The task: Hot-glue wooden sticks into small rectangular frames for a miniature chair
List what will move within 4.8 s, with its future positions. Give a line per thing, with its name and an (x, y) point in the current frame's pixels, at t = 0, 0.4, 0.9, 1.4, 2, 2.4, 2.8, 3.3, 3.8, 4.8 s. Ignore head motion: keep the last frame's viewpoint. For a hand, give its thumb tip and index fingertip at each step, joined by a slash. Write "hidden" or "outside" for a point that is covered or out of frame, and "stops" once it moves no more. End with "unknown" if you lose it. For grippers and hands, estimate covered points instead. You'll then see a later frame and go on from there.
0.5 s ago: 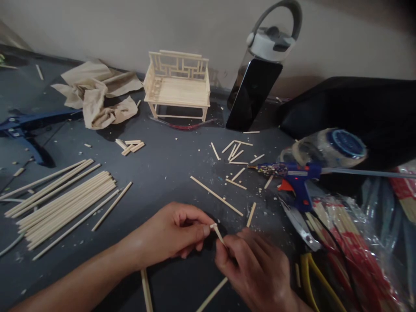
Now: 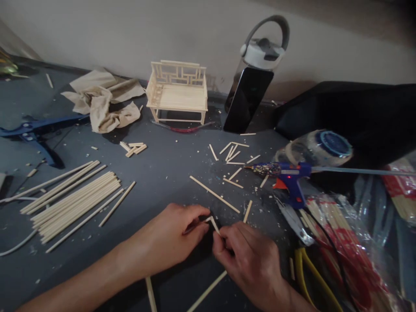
rectangular wooden stick frame: (190, 262) (192, 262) (190, 266) (185, 271) (189, 264) (191, 261) (193, 261) (187, 267) (191, 273) (220, 288)
short wooden stick: (150, 288) (154, 309) (153, 294) (150, 296) (149, 273) (150, 269) (153, 268) (152, 287) (155, 295) (186, 247)
left hand: (208, 224)/(213, 218) (195, 229)/(197, 227) (143, 251)/(150, 240) (132, 267)/(145, 254) (135, 259)/(146, 256) (139, 257)/(146, 257) (138, 257)/(147, 256) (138, 259)/(145, 246) (156, 270)/(136, 282) (190, 250)/(198, 249)
right hand: (221, 229)/(222, 246) (220, 228)/(223, 245) (219, 228)/(223, 244) (203, 252)/(210, 257) (153, 280)/(156, 291) (156, 273)/(157, 293) (155, 274)/(157, 293) (210, 233)/(210, 228) (188, 233)/(190, 233) (210, 260)/(200, 242)

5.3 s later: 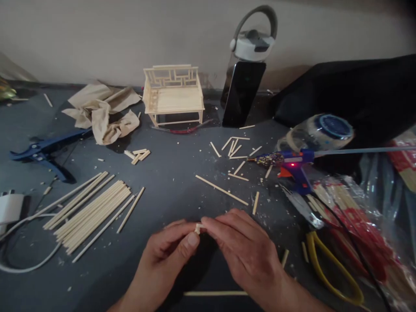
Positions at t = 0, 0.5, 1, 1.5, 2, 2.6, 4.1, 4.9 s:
blue hot glue gun: (294, 164) (294, 164) (294, 164) (294, 164) (294, 164) hidden (244, 227) (244, 227)
short wooden stick: (198, 230) (198, 229) (196, 225) (182, 229) (176, 214) (185, 222) (184, 225) (184, 225)
left hand: (199, 236)/(206, 232) (201, 234)/(209, 238) (197, 228)/(199, 245) (192, 229)/(189, 235) (181, 222)/(182, 214) (185, 230)/(191, 220) (182, 231)/(185, 236) (182, 231)/(185, 237)
right hand: (217, 231)/(201, 224) (217, 234)/(199, 223) (214, 229)/(200, 223) (207, 227)/(199, 226) (303, 166)/(316, 165) unknown

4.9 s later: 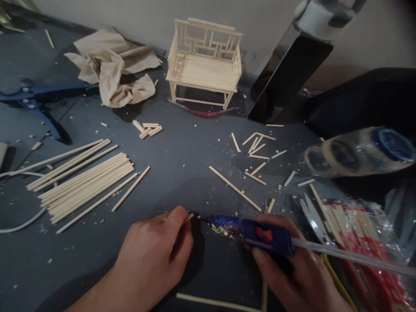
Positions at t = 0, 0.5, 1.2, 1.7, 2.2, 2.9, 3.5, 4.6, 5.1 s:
blue hot glue gun: (260, 235) (260, 235) (260, 235) (270, 240) (288, 239) (284, 238) (280, 238) hidden hidden
short wooden stick: (188, 218) (188, 218) (189, 218) (187, 220) (195, 221) (198, 222) (198, 221) (195, 220) (194, 219)
left hand: (186, 224)/(187, 230) (186, 224)/(187, 231) (186, 225)/(187, 231) (185, 224)/(189, 227) (195, 228)/(198, 229) (197, 226)/(198, 229) (197, 227)/(199, 231) (195, 225)/(192, 230) (190, 223)/(187, 229)
right hand: (259, 248)/(255, 225) (258, 251)/(256, 225) (259, 251)/(257, 224) (268, 256)/(265, 227) (286, 252)/(279, 228) (279, 252)/(277, 226) (276, 250)/(273, 225) unknown

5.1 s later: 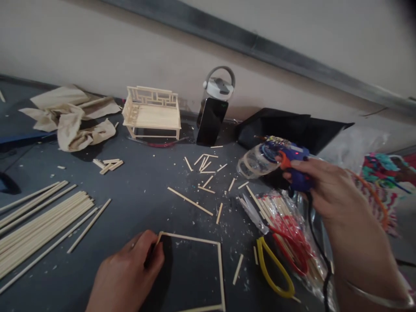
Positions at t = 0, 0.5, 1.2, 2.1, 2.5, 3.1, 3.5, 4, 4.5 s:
short wooden stick: (159, 240) (158, 242) (157, 241) (159, 242) (159, 242) (158, 246) (151, 268) (153, 267) (150, 274)
left hand: (154, 245)/(153, 252) (155, 244)/(154, 253) (157, 245)/(153, 254) (157, 245)/(154, 253) (159, 247)/(155, 251) (155, 256)/(151, 254) (152, 232)/(149, 230) (154, 229)/(155, 225) (163, 254)/(167, 235)

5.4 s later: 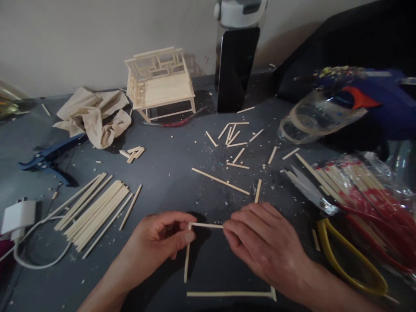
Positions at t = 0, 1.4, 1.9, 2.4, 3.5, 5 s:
rectangular wooden stick frame: (229, 260) (232, 268) (234, 275) (237, 279) (248, 287) (246, 250)
short wooden stick: (187, 256) (195, 285) (196, 289) (198, 294) (208, 295) (185, 286)
left hand: (197, 233)/(198, 223) (194, 258)/(192, 244) unknown
right hand: (231, 225)/(228, 233) (294, 264)/(298, 268) (294, 280)/(294, 268) (299, 277)/(301, 273) (309, 265)/(304, 255) (328, 280)/(333, 292)

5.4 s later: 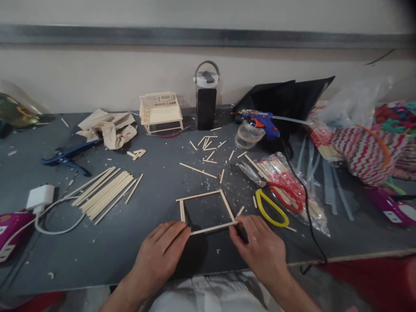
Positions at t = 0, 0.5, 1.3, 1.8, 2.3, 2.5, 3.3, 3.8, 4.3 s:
rectangular wooden stick frame: (205, 212) (204, 223) (204, 223) (204, 222) (203, 224) (202, 226) (202, 221) stops
short wooden stick: (183, 213) (181, 227) stops
left hand: (178, 239)/(190, 234) (166, 246)/(184, 233) (181, 224)/(176, 233) (182, 225)/(176, 233) (180, 225)/(175, 233) (182, 217)/(173, 229) (184, 203)/(186, 201) (186, 202)/(183, 207) (185, 201)/(183, 207)
right hand: (235, 224)/(235, 225) (238, 242)/(239, 242) (214, 242)/(213, 249) (220, 240)/(210, 244) (215, 243)/(211, 247) (219, 239)/(213, 234) (224, 192)/(220, 193) (217, 198)/(217, 205) (218, 196)/(219, 203)

